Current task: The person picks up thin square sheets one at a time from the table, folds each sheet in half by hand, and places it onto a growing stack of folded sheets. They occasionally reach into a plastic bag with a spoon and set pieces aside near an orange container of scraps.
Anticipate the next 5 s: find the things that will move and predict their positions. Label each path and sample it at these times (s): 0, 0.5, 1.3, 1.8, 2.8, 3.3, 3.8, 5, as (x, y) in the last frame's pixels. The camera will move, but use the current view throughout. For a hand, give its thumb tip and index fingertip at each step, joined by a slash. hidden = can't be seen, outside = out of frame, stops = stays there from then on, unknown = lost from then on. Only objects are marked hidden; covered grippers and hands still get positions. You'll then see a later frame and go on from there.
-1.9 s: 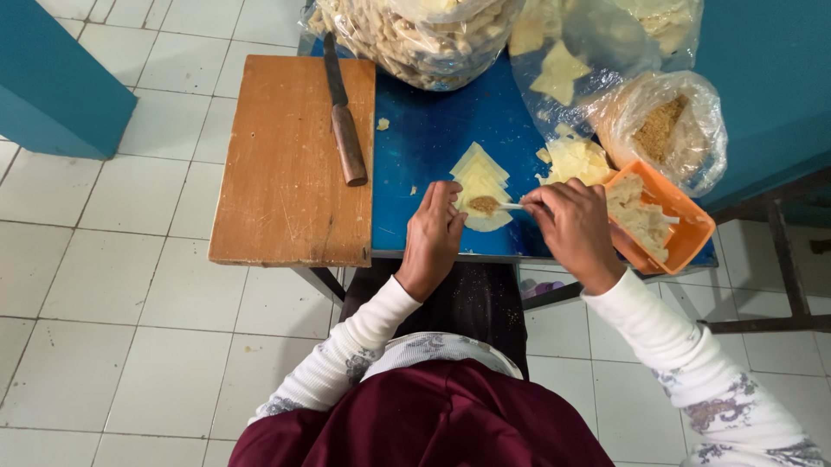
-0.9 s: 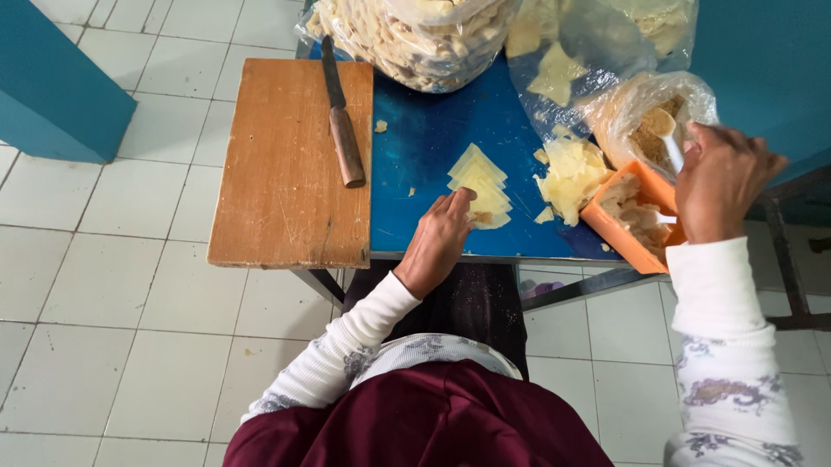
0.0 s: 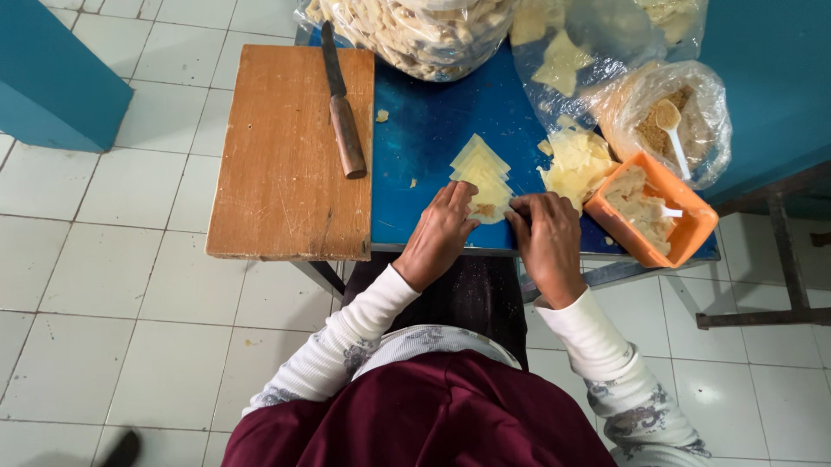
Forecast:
white plastic spoon: (674, 132) (674, 132) (674, 132) (674, 132) (674, 132) (674, 132) hidden (647, 154)
thin yellow pastry sheet: (488, 205) (487, 204) (478, 203) (476, 202) (479, 166) (479, 155) hidden hidden
left hand: (478, 223)/(474, 193) (478, 220)/(474, 192) (468, 200)/(469, 198) (469, 199)/(469, 198) (470, 231)/(470, 200) (476, 234)/(473, 204) (477, 229)/(473, 202) (462, 229)/(460, 203)
right hand: (510, 212)/(517, 203) (504, 211)/(505, 193) (489, 201)/(487, 195) (480, 207)/(487, 194) (502, 191)/(476, 163) (490, 153)/(497, 120) unknown

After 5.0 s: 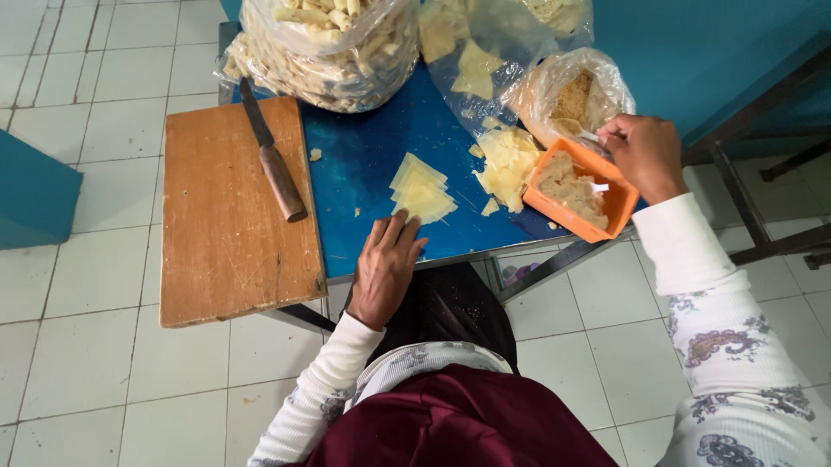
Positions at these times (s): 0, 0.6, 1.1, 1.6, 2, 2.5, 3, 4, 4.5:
white plastic spoon: (584, 134) (564, 130) (454, 195) (453, 199) (451, 194) (603, 96) (596, 139) stops
left hand: (425, 243)/(417, 218) (411, 224)/(398, 210) (417, 220)/(404, 210) (416, 214)/(408, 211) (412, 217)/(412, 212) (411, 214)/(415, 204) (430, 222)/(420, 202) (435, 224)/(423, 198) (419, 209)/(423, 201)
right hand: (602, 136)/(602, 134) (592, 140)/(587, 138) (477, 192)/(476, 189) (478, 198)/(475, 189) (484, 190)/(479, 183) (605, 113)/(596, 113) (466, 205)/(471, 199) (455, 208)/(447, 197) (448, 192)/(441, 184)

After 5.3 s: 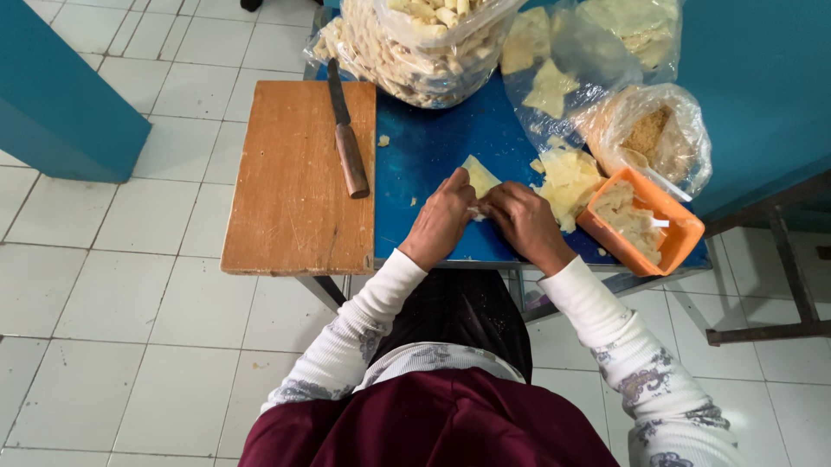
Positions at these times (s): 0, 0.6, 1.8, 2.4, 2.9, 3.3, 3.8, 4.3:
white plastic spoon: (658, 178) (658, 178) (658, 178) (658, 178) (670, 173) (678, 170) (653, 164) (668, 160)
thin yellow pastry sheet: (476, 208) (478, 203) (472, 184) (487, 156) hidden hidden hidden hidden
left hand: (470, 212)/(470, 204) (469, 205)/(471, 199) (479, 238)/(474, 204) (489, 241)/(476, 210) (485, 241)/(481, 209) (482, 242)/(478, 213) (479, 242)/(473, 214) (475, 230)/(471, 210)
right hand: (485, 206)/(485, 198) (483, 204)/(485, 196) (501, 195)/(472, 170) (492, 148)/(490, 124) outside (682, 161)/(679, 166) (685, 177)/(684, 176) (705, 182)/(700, 181)

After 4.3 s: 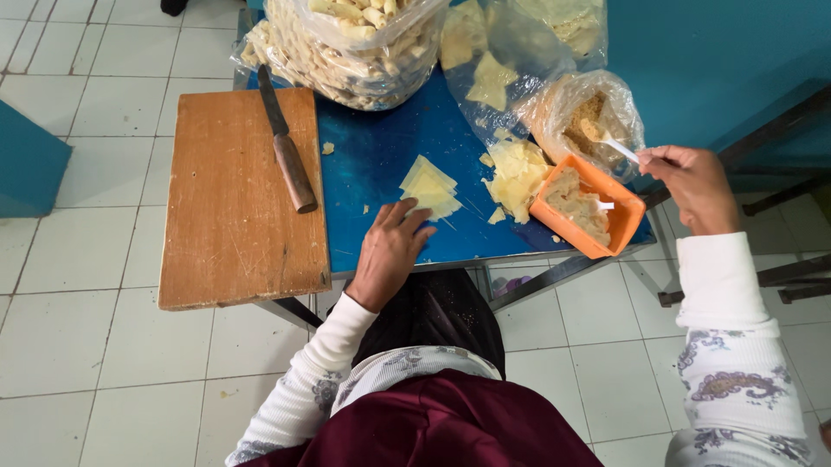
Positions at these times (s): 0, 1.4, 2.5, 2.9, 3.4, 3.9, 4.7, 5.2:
white plastic spoon: (609, 141) (458, 197) (593, 154) stops
left hand: (434, 229)/(429, 209) (416, 208)/(413, 200) (424, 207)/(422, 191) (424, 208)/(423, 190) (420, 205)/(425, 196) (417, 195)/(419, 190) (426, 195)/(423, 189) (416, 190)/(415, 184)
right hand: (644, 159)/(640, 158) (493, 192)/(494, 194) (469, 211)/(471, 194) (460, 197)/(463, 194) (449, 205)/(447, 198) (439, 188)/(441, 181) (439, 196)/(441, 187) (441, 196)/(437, 190)

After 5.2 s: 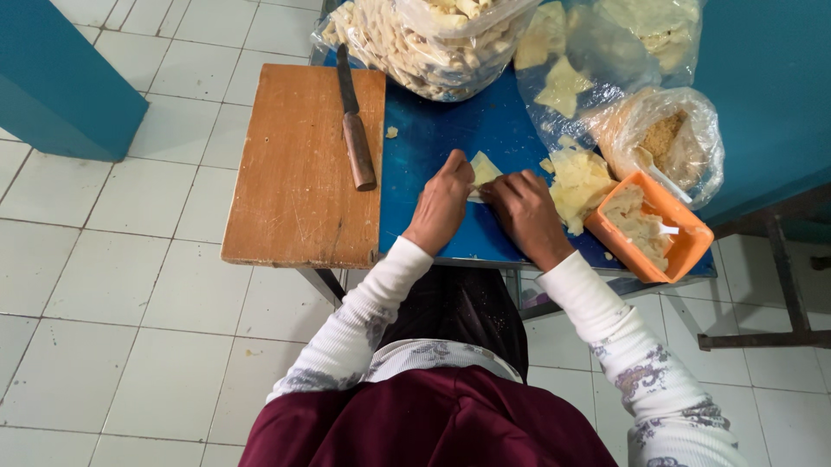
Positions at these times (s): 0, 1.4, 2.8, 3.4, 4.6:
white plastic spoon: (658, 174) hidden (674, 160) (508, 181) (679, 156)

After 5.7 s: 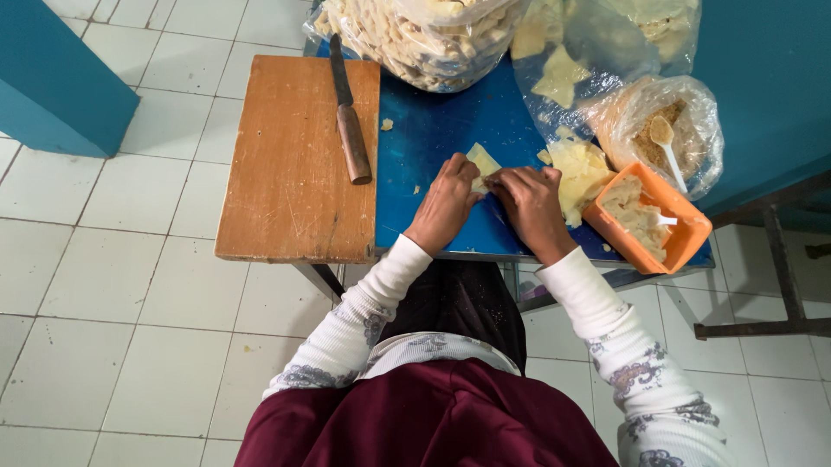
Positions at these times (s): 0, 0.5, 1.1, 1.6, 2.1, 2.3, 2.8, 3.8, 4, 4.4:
thin yellow pastry sheet: (483, 173) (479, 164) (479, 165) (481, 162) (482, 152) (489, 142) hidden hidden hidden hidden
thin yellow pastry sheet: hidden hidden hidden hidden (487, 170) (487, 170) (492, 169) (469, 206) stops
left hand: (478, 195)/(477, 173) (456, 174)/(470, 162) (466, 167)/(466, 166) (462, 167)/(469, 164) (468, 173)/(457, 158) (460, 170)/(462, 162) (469, 158)/(472, 145) (448, 206)/(443, 177) (445, 209)/(440, 176) (445, 210)/(436, 174)
right hand: (495, 186)/(491, 182) (490, 172)/(486, 166) (480, 180)/(488, 174) (497, 178)/(484, 169) (501, 148)/(478, 118) (493, 138)/(493, 96) outside (686, 157)/(685, 162) (675, 160)/(677, 158) (699, 163)/(695, 157)

